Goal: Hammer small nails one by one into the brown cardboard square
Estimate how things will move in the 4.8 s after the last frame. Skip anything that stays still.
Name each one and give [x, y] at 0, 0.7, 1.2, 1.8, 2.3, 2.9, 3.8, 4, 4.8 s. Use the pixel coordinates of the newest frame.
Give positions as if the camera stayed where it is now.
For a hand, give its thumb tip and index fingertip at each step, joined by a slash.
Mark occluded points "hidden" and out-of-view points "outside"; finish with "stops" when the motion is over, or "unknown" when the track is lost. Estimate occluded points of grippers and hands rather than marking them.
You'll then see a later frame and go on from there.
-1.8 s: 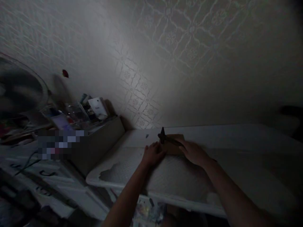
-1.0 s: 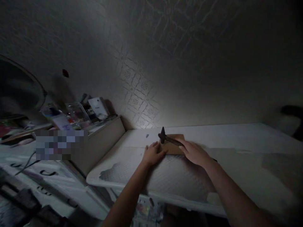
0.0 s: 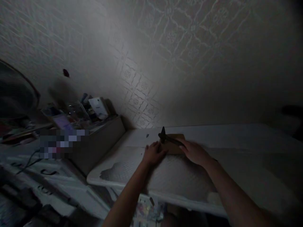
dark metal hammer: [180, 144] [182, 140] [204, 139] [202, 135] [199, 139] [196, 144] [198, 148] stops
left hand: [167, 150]/[161, 144] [167, 150]/[161, 144] [167, 151]/[161, 144] [167, 151]/[162, 144] [167, 151]/[163, 145] [167, 151]/[163, 145] [148, 140]/[147, 138] [147, 138]/[145, 137] [161, 133]/[161, 134]
right hand: [181, 147]/[176, 139] [184, 144]/[179, 136] [204, 141]/[203, 137] [203, 138]/[203, 133] unknown

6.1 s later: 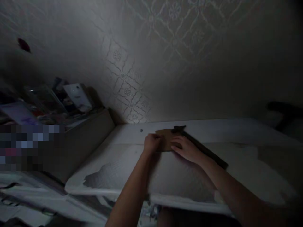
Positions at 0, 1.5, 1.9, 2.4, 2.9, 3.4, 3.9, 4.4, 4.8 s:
dark metal hammer: [197, 144] [197, 144] [197, 144] [194, 140] [185, 136] stops
left hand: [161, 139]/[161, 138] [161, 140]/[162, 138] [161, 140]/[162, 138] [160, 141]/[162, 137] [161, 141]/[159, 135] [160, 141]/[159, 135] [161, 142]/[160, 134] [167, 148]/[156, 136] unknown
right hand: [172, 146]/[170, 143] [172, 147]/[170, 143] [175, 143]/[173, 140] [190, 140]/[189, 140] [183, 139]/[179, 133] stops

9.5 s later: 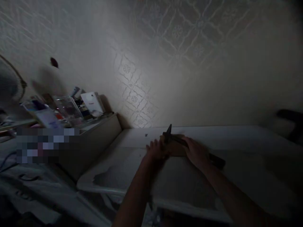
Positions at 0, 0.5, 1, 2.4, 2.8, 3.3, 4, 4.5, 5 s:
dark metal hammer: [187, 144] [187, 144] [187, 144] [187, 144] [187, 145] [185, 143] [191, 142] [196, 145] [197, 146]
right hand: [185, 146]/[181, 140] [185, 146]/[181, 140] [184, 146]/[181, 140] [185, 146]/[181, 140] [184, 146]/[181, 140] [183, 146]/[180, 140] [188, 144]/[185, 138] [193, 145]/[191, 142] [192, 146]/[192, 145]

